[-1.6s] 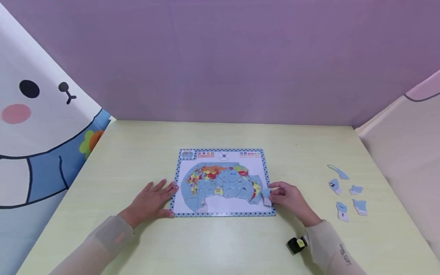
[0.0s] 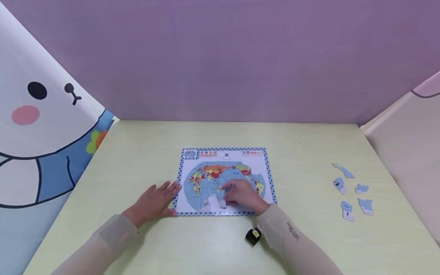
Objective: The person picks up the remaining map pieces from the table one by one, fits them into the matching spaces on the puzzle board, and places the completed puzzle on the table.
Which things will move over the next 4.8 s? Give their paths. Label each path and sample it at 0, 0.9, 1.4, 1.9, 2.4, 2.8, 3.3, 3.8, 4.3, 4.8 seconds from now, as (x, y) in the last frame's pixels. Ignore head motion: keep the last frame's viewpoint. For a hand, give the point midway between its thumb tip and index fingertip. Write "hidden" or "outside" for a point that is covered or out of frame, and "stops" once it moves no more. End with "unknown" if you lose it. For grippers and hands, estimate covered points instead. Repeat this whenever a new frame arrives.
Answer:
light blue and white puzzle piece: (221, 199) (215, 199) (213, 201) stops
right hand: (221, 195) (215, 195) (213, 197) (212, 198) (212, 199) (212, 200) (212, 202) (215, 204) stops

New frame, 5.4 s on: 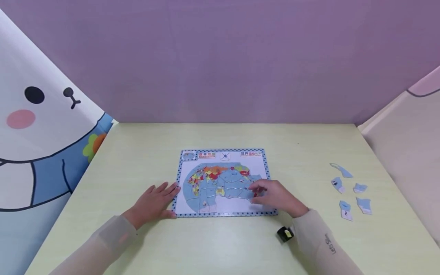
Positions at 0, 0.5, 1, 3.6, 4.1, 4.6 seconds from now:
blue and white puzzle piece with dark mark: (346, 210) (346, 210) hidden hidden (328, 207) (298, 203)
right hand: (249, 197) (280, 200) (310, 200) unknown

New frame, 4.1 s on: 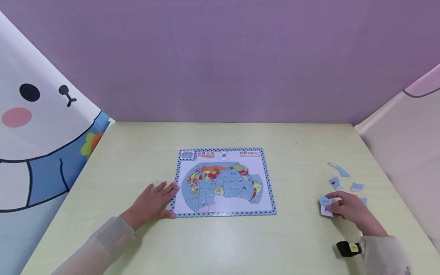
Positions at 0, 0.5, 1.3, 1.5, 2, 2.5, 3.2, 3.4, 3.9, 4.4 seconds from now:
blue and white puzzle piece with dark mark: (326, 206) (297, 202) (261, 204) (254, 203) (232, 202) (220, 203) stops
right hand: (326, 203) (297, 200) (260, 201) (254, 200) (231, 198) (218, 199) (218, 200) stops

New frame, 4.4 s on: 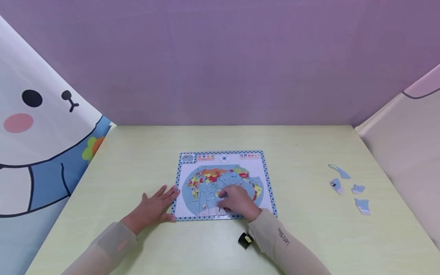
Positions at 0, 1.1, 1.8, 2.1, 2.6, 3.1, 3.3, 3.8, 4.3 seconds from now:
right hand: (215, 203) (216, 204) (217, 203) (233, 200) (283, 193) (326, 193) (340, 193) (359, 196) (361, 202)

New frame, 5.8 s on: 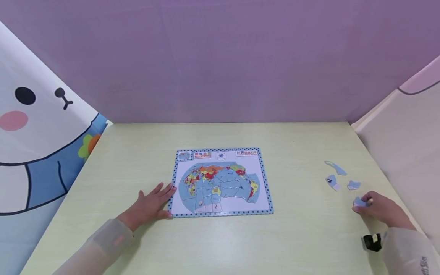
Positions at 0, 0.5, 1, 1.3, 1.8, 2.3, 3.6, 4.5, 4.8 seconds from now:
wide blue puzzle piece with white edge: (360, 203) (351, 204) (343, 204) (342, 207) (322, 204) (295, 199) (246, 197) (226, 201) (226, 201)

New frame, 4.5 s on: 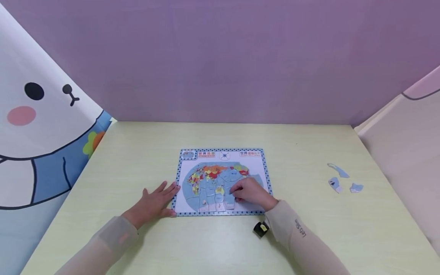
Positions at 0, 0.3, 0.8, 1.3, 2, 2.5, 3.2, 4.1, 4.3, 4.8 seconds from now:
right hand: (230, 194) (230, 196) (229, 198) (229, 199) (228, 199) (228, 199) (259, 177) (289, 176) (300, 180) (322, 183)

